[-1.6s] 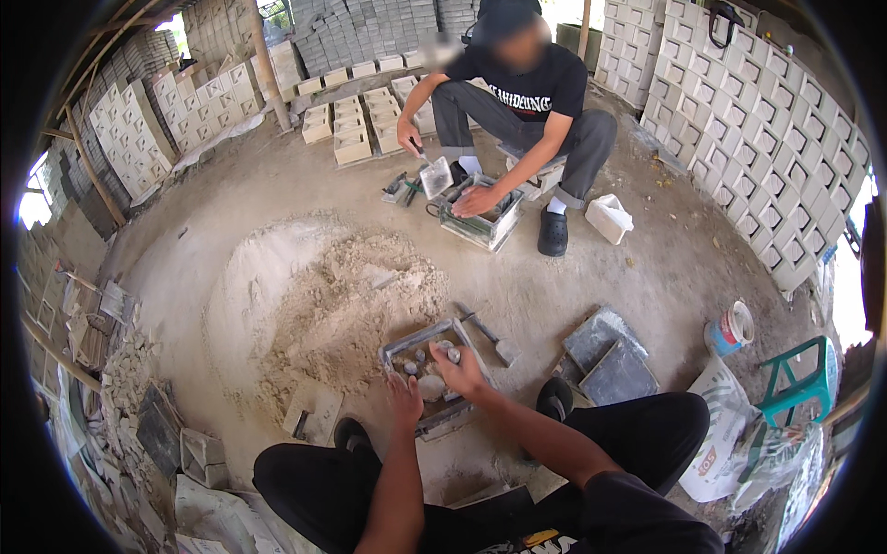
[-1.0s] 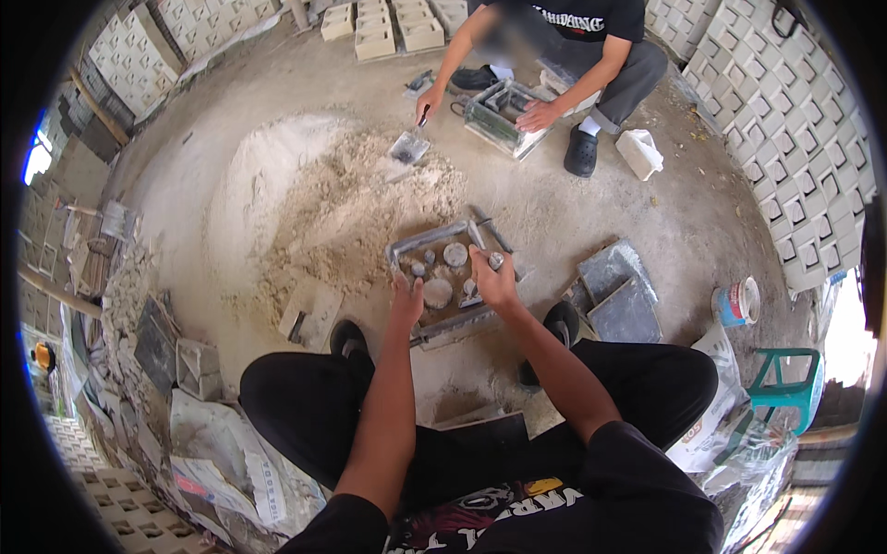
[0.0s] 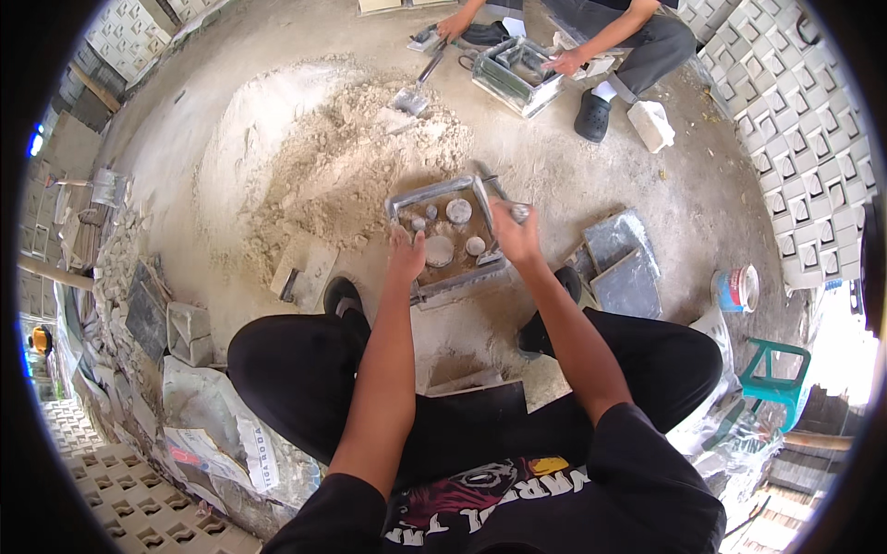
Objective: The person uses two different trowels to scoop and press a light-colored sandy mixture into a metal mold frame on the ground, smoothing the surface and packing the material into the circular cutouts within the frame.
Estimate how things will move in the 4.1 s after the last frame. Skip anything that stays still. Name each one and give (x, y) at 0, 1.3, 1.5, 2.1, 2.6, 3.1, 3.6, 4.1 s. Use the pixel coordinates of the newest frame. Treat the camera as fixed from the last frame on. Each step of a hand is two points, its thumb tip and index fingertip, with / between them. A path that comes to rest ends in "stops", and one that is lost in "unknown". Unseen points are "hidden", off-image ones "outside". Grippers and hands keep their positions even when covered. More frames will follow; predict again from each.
metal hand tamper: (517, 215) (423, 241) (423, 248) (461, 240) (488, 231) (456, 247) (429, 248) (421, 257)
right hand: (486, 199)/(492, 222) (399, 232)/(411, 248) (394, 237)/(405, 255) (423, 220)/(429, 249) (444, 216)/(444, 233) (422, 222)/(424, 237) (400, 232)/(405, 248) (403, 240)/(411, 259)

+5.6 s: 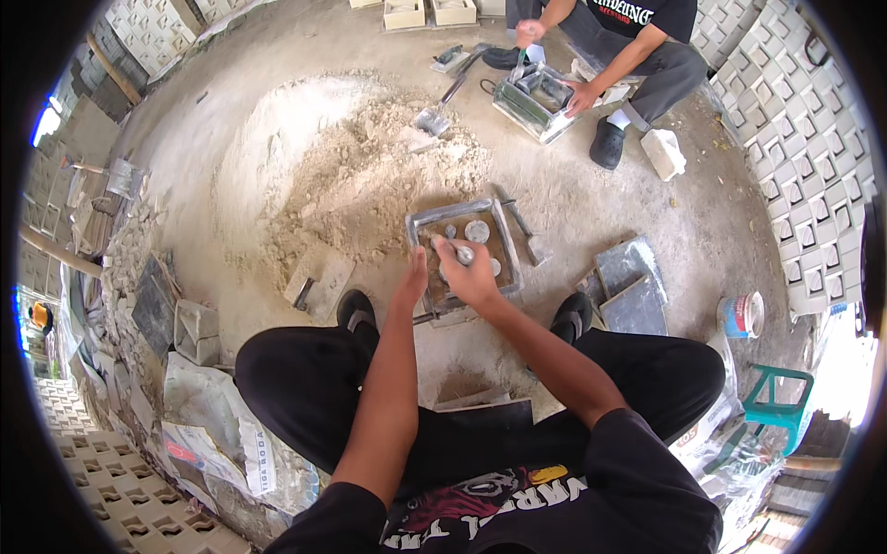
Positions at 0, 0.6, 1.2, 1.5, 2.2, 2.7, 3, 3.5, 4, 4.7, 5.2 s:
metal hand tamper: (464, 256) (501, 255) (501, 243) (514, 241) (535, 232) (481, 251) (475, 238) (437, 257) (463, 257) (500, 246) (512, 249)
right hand: (441, 245)/(441, 262) (469, 234)/(469, 252) (478, 232)/(482, 251) (489, 230)/(487, 245) (508, 222)/(511, 245) (459, 239)/(464, 247) (449, 231)/(451, 252) (420, 248)/(427, 265) (433, 247)/(441, 267) (475, 227)/(481, 251) (474, 227)/(480, 251)

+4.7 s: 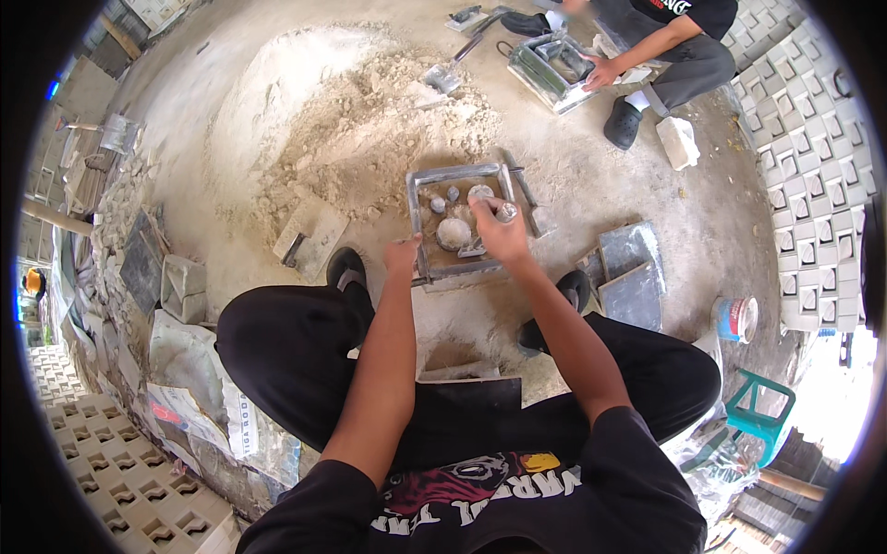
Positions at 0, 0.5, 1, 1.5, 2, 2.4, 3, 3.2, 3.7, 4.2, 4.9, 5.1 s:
metal hand tamper: (504, 215) (517, 220) (491, 230) (469, 202) (467, 211) (461, 162) (448, 133) (441, 128) (444, 152) (463, 169) (432, 183) (434, 192)
right hand: (480, 192)/(484, 218) (479, 192)/(483, 217) (460, 205)/(463, 231) (444, 185)/(447, 211) (440, 181)/(437, 212) (440, 147)/(437, 179) (430, 110)/(429, 146) (421, 110)/(423, 145) (424, 136)/(425, 168) (436, 150)/(436, 178) (415, 165)/(418, 190) (417, 166)/(422, 196)

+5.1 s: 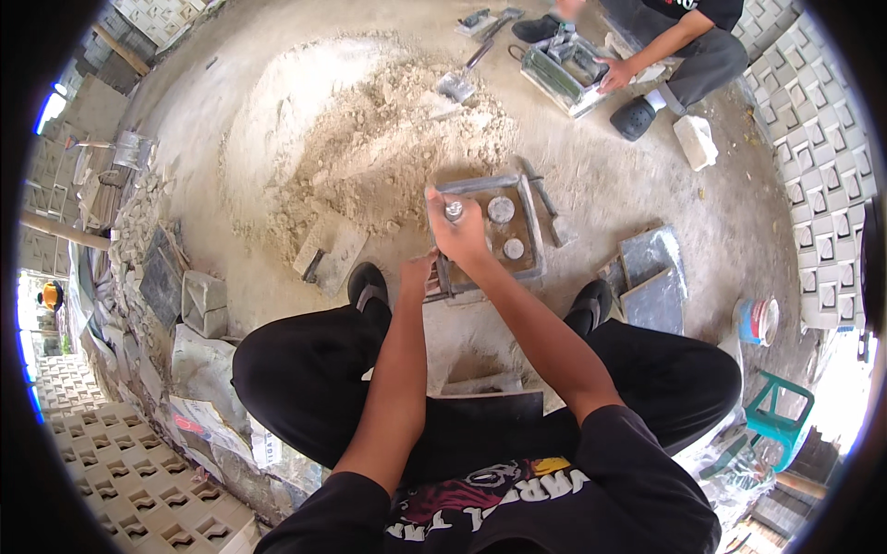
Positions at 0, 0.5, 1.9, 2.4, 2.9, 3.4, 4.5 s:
metal hand tamper: (453, 212) (473, 225) (486, 235) (482, 249) (484, 223) (475, 225) (484, 250)
right hand: (434, 187)/(441, 216) (451, 195)/(458, 228) (453, 216)/(457, 244) (458, 225)/(457, 251) (464, 202)/(464, 231) (458, 205)/(461, 236) (442, 233)/(447, 253)

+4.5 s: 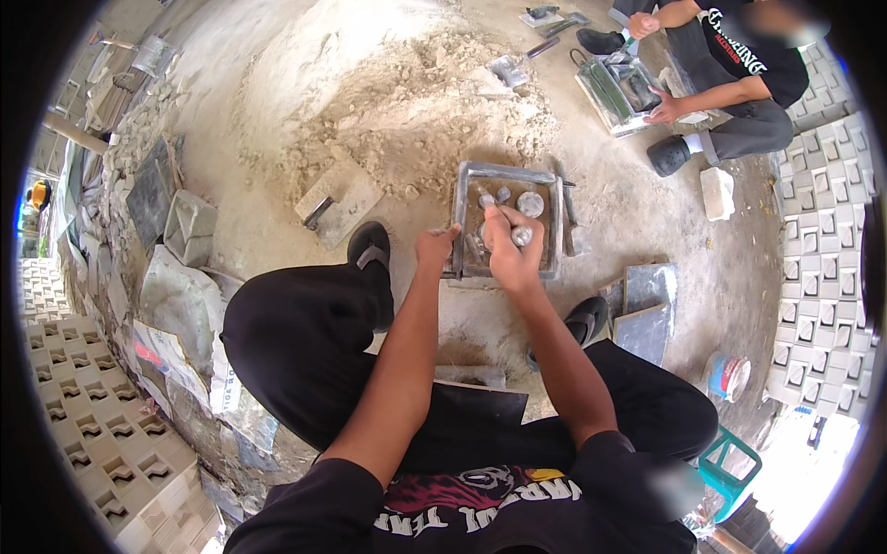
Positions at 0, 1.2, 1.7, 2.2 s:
metal hand tamper: (521, 237) (528, 158) (528, 120) (501, 120)
left hand: (457, 224)/(452, 241) (451, 205)/(454, 226) stops
right hand: (483, 209)/(482, 230) (506, 138)/(506, 166) (510, 99)/(506, 133) (482, 99)/(487, 135)

